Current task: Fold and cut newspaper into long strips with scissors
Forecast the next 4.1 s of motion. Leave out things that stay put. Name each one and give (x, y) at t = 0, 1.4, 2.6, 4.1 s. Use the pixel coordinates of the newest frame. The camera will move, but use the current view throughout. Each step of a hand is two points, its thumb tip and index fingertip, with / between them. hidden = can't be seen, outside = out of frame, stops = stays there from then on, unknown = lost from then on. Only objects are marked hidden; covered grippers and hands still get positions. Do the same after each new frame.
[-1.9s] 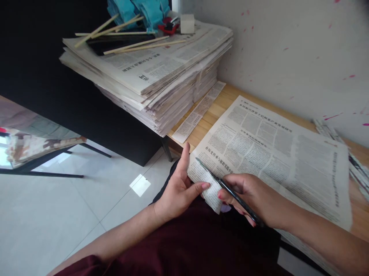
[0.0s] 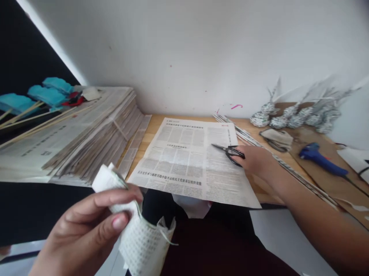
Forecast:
black scissors: (228, 151) (240, 153) (240, 153) (227, 234)
folded newspaper strip: (135, 222) (204, 149) (195, 155) (189, 151)
left hand: (132, 205)/(121, 188) (146, 113)/(157, 119) (198, 154)/(200, 155) (184, 134)/(188, 140)
right hand: (233, 155)/(235, 156) (254, 173)/(250, 169) (224, 191)/(220, 182) (234, 262)/(218, 244)

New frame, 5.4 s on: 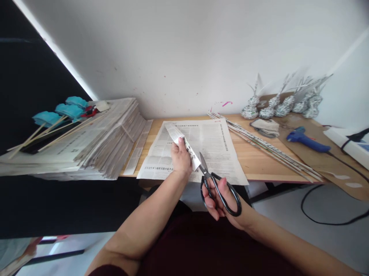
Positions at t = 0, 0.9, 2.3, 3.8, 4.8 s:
black scissors: (213, 186) (216, 186) (216, 186) (220, 189) (222, 186)
folded newspaper strip: (183, 144) (185, 145) (188, 148) (194, 155) (197, 156)
left hand: (180, 136)/(185, 142) (184, 137)/(187, 142) (190, 143)/(193, 147) (188, 141)/(191, 148) (194, 145)/(195, 148)
right hand: (222, 176)/(205, 196) (219, 182)/(210, 197) (212, 179)/(213, 199) (215, 183)/(215, 203) (215, 177)/(213, 198)

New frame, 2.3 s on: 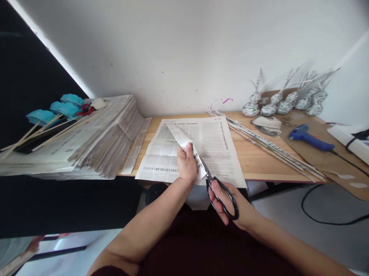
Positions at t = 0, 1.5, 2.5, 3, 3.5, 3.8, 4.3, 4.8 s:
folded newspaper strip: (187, 147) (192, 154) (196, 155) (196, 154) (195, 149) (187, 146) stops
left hand: (189, 142)/(191, 145) (187, 140)/(189, 147) (192, 144)/(194, 147) (192, 145)/(194, 145) (189, 133)/(194, 143) (186, 132)/(189, 142) (180, 134)/(186, 142) unknown
right hand: (210, 179)/(211, 200) (213, 184)/(214, 204) (214, 178)/(212, 198) (218, 175)/(213, 199) (213, 191)/(221, 204) (213, 194)/(220, 204) (210, 194)/(213, 202) (210, 189)/(211, 202)

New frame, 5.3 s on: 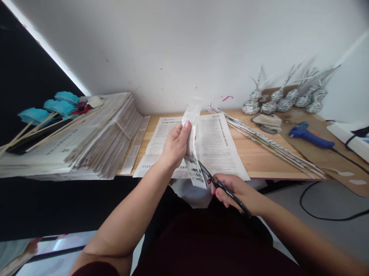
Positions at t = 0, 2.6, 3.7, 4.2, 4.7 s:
folded newspaper strip: (192, 142) (202, 180) (195, 164) (198, 169) (201, 174)
left hand: (191, 120)/(194, 133) (190, 147)/(196, 150) (179, 139)/(189, 149) unknown

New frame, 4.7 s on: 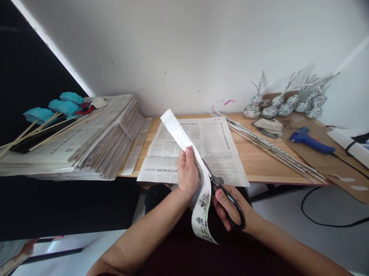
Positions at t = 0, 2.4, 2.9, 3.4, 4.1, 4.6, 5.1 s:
folded newspaper strip: (204, 176) (199, 184) hidden hidden (198, 194) (200, 193) (202, 194)
left hand: (185, 145)/(195, 152) (177, 138)/(186, 144) unknown
right hand: (214, 190)/(216, 205) (207, 193)/(210, 205) (212, 187)/(209, 203) (207, 193)/(215, 205) (207, 192)/(207, 208) (207, 192)/(211, 208) (208, 189)/(210, 206)

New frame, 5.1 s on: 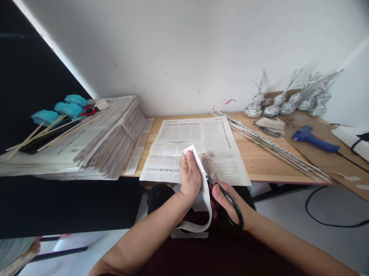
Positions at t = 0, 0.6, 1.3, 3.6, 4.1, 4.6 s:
black scissors: (217, 190) (217, 188) (219, 187) (240, 144) hidden hidden
folded newspaper strip: (204, 193) (206, 194) (210, 197) (137, 146) (147, 137) (140, 146)
right hand: (209, 187)/(212, 204) (207, 189)/(212, 202) (211, 185)/(216, 203) (240, 146)/(243, 142) unknown

